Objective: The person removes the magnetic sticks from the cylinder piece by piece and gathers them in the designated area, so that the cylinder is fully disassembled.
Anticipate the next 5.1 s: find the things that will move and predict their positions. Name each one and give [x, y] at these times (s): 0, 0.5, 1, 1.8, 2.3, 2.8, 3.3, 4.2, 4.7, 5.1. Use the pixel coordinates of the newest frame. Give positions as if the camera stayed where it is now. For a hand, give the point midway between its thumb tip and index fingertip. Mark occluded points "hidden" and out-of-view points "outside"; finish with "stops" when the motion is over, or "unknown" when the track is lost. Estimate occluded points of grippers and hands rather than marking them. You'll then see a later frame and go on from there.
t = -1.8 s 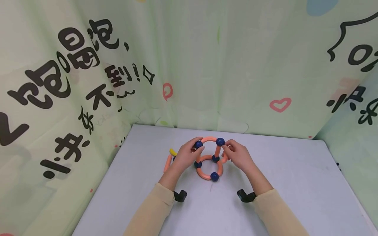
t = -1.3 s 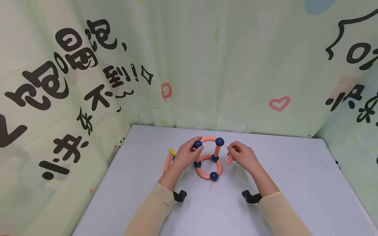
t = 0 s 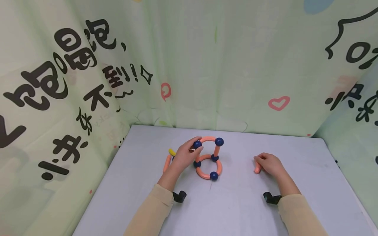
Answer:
right hand: [259, 158] [259, 158] [256, 151] [216, 136] [206, 138] [205, 140] [206, 139] [210, 139] [210, 137] [217, 133]

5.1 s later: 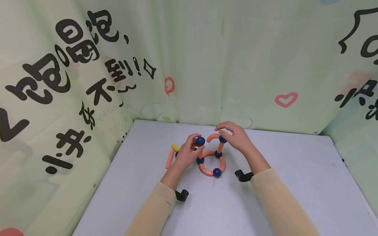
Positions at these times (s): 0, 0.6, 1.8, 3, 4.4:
blue magnetic ball: [200, 141] [201, 141] [201, 141] [202, 140] [258, 146]
left hand: [208, 140] [208, 144] [208, 145] [208, 145] [208, 149]
right hand: [221, 130] [214, 135] [205, 141] [206, 139] [261, 143]

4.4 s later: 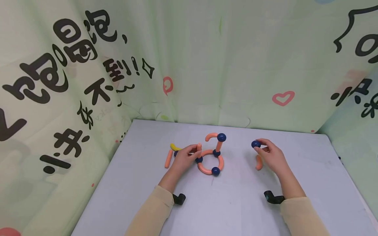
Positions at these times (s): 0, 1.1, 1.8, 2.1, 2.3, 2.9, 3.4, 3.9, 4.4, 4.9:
straight pink magnetic stick: [199, 150] [199, 150] [199, 150] [199, 150] [199, 150] [199, 150] [199, 150] [199, 150] [200, 150] [216, 150]
left hand: [206, 148] [204, 156] stops
right hand: [259, 142] [260, 149] [257, 138] [243, 137] [227, 144] [205, 148] [203, 149] [203, 149] [204, 150] [219, 149]

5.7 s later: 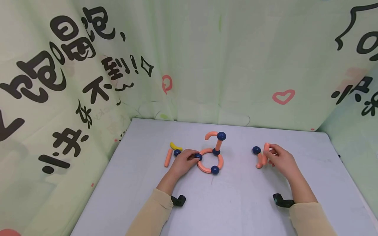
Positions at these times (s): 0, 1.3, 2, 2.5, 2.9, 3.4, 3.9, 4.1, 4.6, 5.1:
curved pink magnetic stick: [210, 134] [210, 134] [210, 134] [210, 134] [212, 134] [212, 134] [211, 136] [205, 136] [192, 140] [188, 145]
left hand: [204, 154] [204, 154] [207, 145] [213, 134] [218, 133] [220, 135] [218, 136] [213, 135] [200, 140] [195, 143]
right hand: [268, 147] [256, 142] [231, 134] [225, 135] stops

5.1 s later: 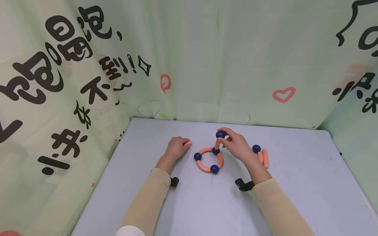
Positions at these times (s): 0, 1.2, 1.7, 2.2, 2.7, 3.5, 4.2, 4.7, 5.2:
blue magnetic ball: [220, 134] [219, 134] [218, 135] [219, 134] [226, 133] [262, 137] [263, 145] stops
left hand: [195, 142] [220, 145] [222, 145] [222, 144] [222, 144] [222, 146] stops
right hand: [222, 134] [221, 134] [220, 134] [220, 134] [227, 131] [263, 135] [267, 142] [266, 137] [231, 138]

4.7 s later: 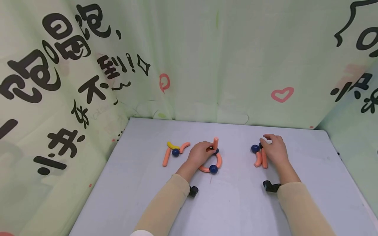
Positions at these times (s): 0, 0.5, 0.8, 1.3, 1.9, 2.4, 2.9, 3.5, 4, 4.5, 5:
straight pink magnetic stick: [216, 143] [219, 142] [218, 142] [218, 142] [219, 142] [224, 140] [244, 140] [274, 150] [276, 158] stops
right hand: [265, 137] [231, 138] [223, 139] [221, 141] [222, 140] [227, 141] [247, 138] [276, 146] [279, 152] stops

